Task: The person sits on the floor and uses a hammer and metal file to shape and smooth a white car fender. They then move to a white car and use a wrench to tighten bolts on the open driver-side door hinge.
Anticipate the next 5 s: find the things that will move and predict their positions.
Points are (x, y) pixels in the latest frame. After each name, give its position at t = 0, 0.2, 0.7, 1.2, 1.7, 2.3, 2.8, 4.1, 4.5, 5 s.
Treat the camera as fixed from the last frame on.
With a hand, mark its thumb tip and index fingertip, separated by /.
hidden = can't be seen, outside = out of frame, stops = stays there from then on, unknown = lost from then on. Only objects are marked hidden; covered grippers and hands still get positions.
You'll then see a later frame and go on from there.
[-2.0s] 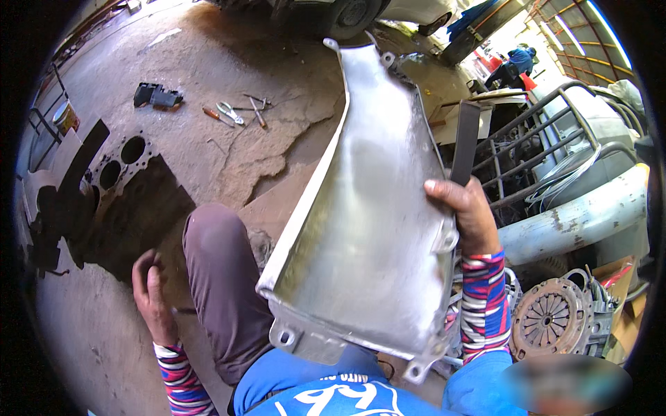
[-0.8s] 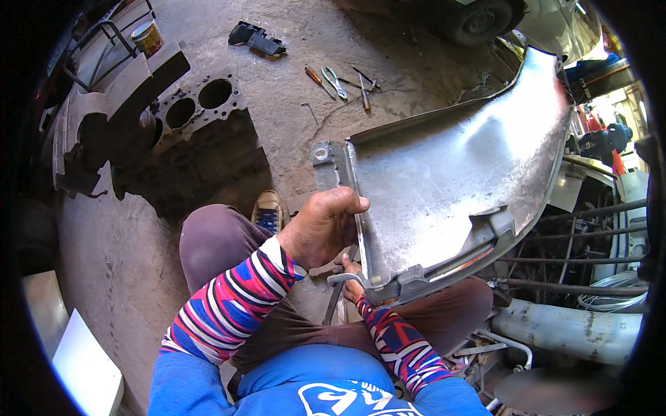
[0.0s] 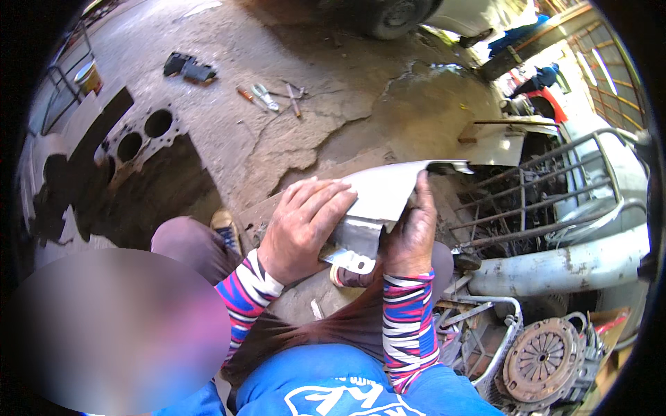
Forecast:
white car fender panel: (380, 198) (372, 193) (395, 179) (362, 175) (358, 188) (319, 208) (323, 203) (326, 216) stops
left hand: (343, 242)/(349, 190) (341, 266)/(364, 220) (333, 194)/(311, 181) (299, 172)/(305, 189) (307, 182)/(292, 180) (171, 278)/(153, 253) (170, 284)/(149, 257) (299, 52)/(292, 60) (284, 110)/(283, 108) (279, 113)/(272, 110)
right hand: (422, 176)/(392, 169) (402, 198)/(390, 187) (433, 216)/(418, 197) (399, 188)/(377, 184) (403, 193)/(369, 187) (354, 197)/(340, 210) (355, 201)/(340, 209) (338, 244)/(332, 224) (375, 186)/(376, 180) (370, 159)/(364, 154)

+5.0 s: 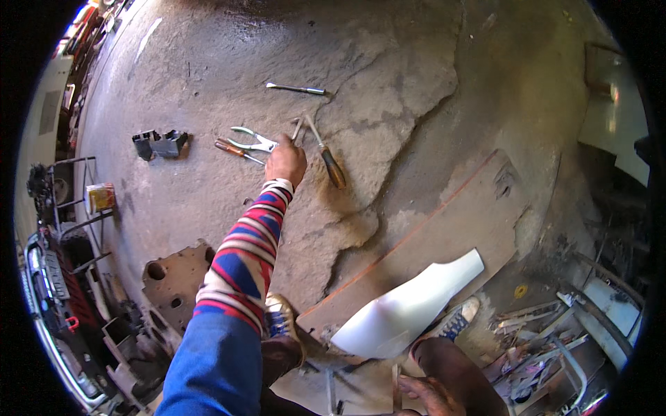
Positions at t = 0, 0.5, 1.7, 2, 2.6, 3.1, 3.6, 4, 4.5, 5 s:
L-shaped socket wrench: (297, 130) (357, 379) hidden hidden hidden hidden hidden hidden hidden hidden
left hand: (295, 149)/(285, 145) (362, 383)/(352, 373) unknown
right hand: (409, 410)/(413, 380) (423, 401)/(421, 394) unknown

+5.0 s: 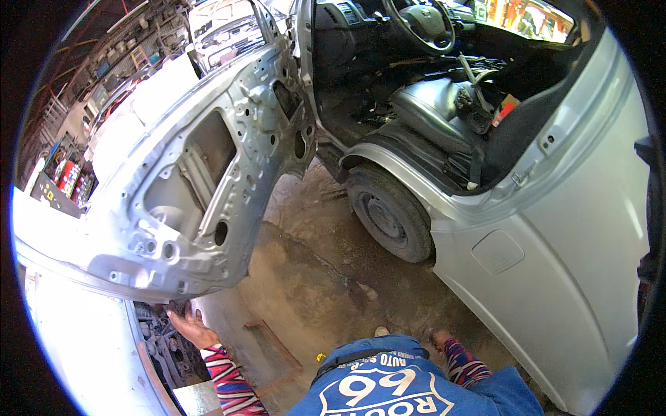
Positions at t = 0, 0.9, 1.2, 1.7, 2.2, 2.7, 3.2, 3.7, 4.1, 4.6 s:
L-shaped socket wrench: (396, 305) (364, 168) (343, 134) (326, 120) (310, 113) (299, 94) (251, 86) (252, 90) (246, 83) (240, 82)
silver-white van driver door: (198, 177) (236, 130) (250, 121) (262, 112) (262, 112) (260, 119) (266, 107) (265, 109) (264, 106) (260, 103)
left hand: (172, 316)/(170, 309) (261, 165)/(243, 164) (263, 158)/(244, 159) (328, 127)/(327, 131) (311, 119)/(316, 123) (295, 95)/(289, 101) (271, 84)/(262, 98) (269, 84)/(261, 102) (264, 84)/(259, 98) (255, 89)/(249, 93)
right hand: (425, 333)/(428, 342) (364, 168)/(361, 170) (349, 132)/(348, 136) (324, 110)/(319, 117) (313, 103)/(311, 103) (313, 110)/(311, 107) (311, 111)/(309, 112) (308, 110)/(306, 110) (313, 104)/(312, 106) (314, 101)/(313, 105)

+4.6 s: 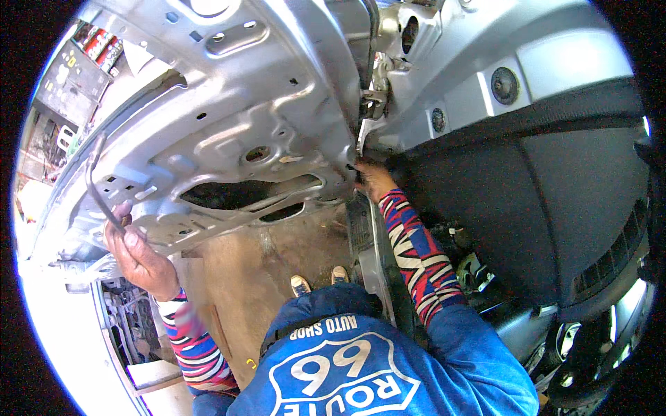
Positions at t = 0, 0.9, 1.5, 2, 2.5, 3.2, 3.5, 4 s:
L-shaped socket wrench: (96, 189) (69, 126) (84, 128) (110, 143) (325, 227) (369, 201) (365, 186) (371, 182)
silver-white van driver door: (224, 140) (231, 137) (231, 144) (240, 146) (222, 152) stops
left hand: (126, 232)/(128, 211) (101, 153)/(101, 137) (113, 156)/(113, 141) (127, 176)/(132, 166) (306, 251)/(304, 252) (356, 227)/(349, 225) (362, 212)/(352, 208) (374, 202)/(362, 192)
right hand: (356, 161)/(351, 164) (340, 173)/(343, 171) (344, 169)/(349, 169) (348, 170)/(354, 173) (353, 158)/(343, 176) (376, 153)/(347, 168) (369, 158)/(358, 167) (364, 153)/(346, 165)

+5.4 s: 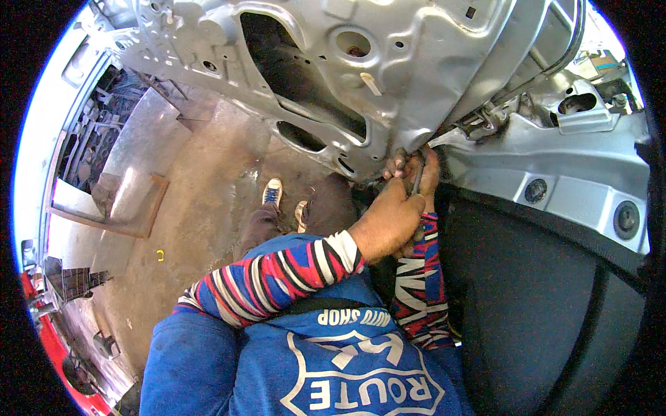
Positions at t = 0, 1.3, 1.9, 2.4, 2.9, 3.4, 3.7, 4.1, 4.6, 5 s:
L-shaped socket wrench: (418, 177) (421, 183) (416, 186) (413, 188) (419, 187) (412, 188) (411, 189) (418, 184) (415, 182) (410, 179)
left hand: (418, 193)/(407, 197) (423, 202)/(420, 218) (409, 223)/(405, 217) (402, 217)/(399, 213) (412, 217)/(414, 229) (396, 211)/(396, 213) (399, 214)/(398, 214) (400, 226)/(401, 214) (404, 208)/(397, 205) (402, 199)/(396, 198)
right hand: (429, 139)/(406, 154) (430, 150)/(414, 153) (433, 147)/(414, 155) (438, 148)/(419, 166) (435, 152)/(420, 159) (432, 154)/(415, 155) (426, 155)/(423, 155) (432, 162)/(432, 165) (428, 164)/(429, 163) (422, 162)/(416, 164)

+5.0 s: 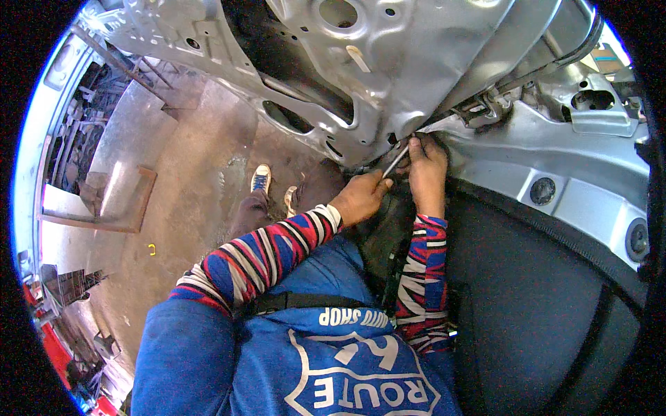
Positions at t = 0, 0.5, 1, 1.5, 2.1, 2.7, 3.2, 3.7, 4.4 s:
L-shaped socket wrench: (398, 159) (394, 160) (394, 169) (405, 183) (333, 233) (348, 212) (345, 203) (377, 203) (413, 179)
left hand: (390, 181)/(383, 180) (388, 174)/(380, 179) (391, 194)/(383, 179) (372, 216)/(372, 216) (293, 256)/(295, 263) (312, 241)/(319, 239) (314, 237)/(321, 232) (342, 238)/(348, 234) (386, 207)/(378, 206)
right hand: (411, 141)/(405, 142) (408, 142)/(403, 144) (404, 140)/(399, 141) (424, 144)/(404, 144) (395, 131)/(388, 140) (401, 129)/(403, 137) (396, 129)/(400, 135) (407, 131)/(390, 143) (417, 142)/(378, 139)

